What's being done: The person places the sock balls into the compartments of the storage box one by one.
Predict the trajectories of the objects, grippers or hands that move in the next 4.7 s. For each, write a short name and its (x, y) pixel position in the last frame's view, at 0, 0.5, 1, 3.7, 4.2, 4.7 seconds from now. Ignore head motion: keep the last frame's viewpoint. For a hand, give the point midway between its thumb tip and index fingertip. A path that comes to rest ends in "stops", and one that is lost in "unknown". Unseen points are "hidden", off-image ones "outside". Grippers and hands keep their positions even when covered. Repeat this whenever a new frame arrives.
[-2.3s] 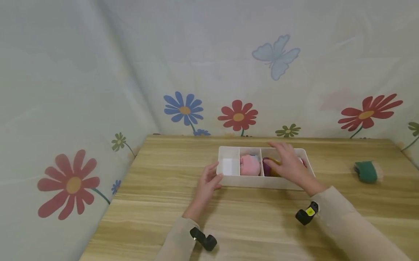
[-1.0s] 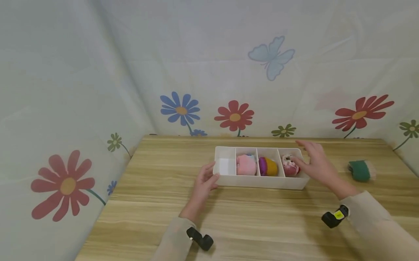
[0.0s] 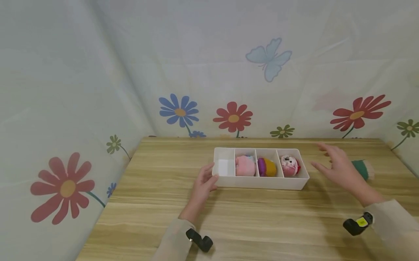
green and beige sock ball: (362, 170) (362, 170) (362, 170) hidden (355, 167) (356, 163)
right hand: (307, 153) (319, 154) (335, 152) unknown

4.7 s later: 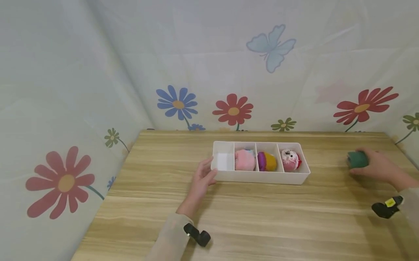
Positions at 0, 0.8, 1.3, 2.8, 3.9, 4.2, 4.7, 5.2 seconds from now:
green and beige sock ball: (359, 159) (352, 154) (341, 151) (314, 149) (283, 147) (274, 147) (261, 147) (250, 148)
right hand: (346, 160) (336, 153) (326, 151) (299, 149) (271, 147) (263, 147) (251, 147) (240, 148)

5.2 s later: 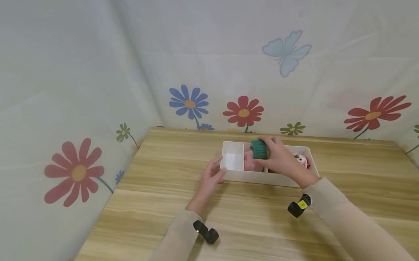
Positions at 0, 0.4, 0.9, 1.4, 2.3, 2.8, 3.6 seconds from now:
green and beige sock ball: (261, 149) (255, 149) (249, 148) (243, 148) (234, 149) (230, 158) (231, 159)
right hand: (251, 149) (245, 148) (238, 147) (233, 148) (226, 149) (225, 152) (230, 149)

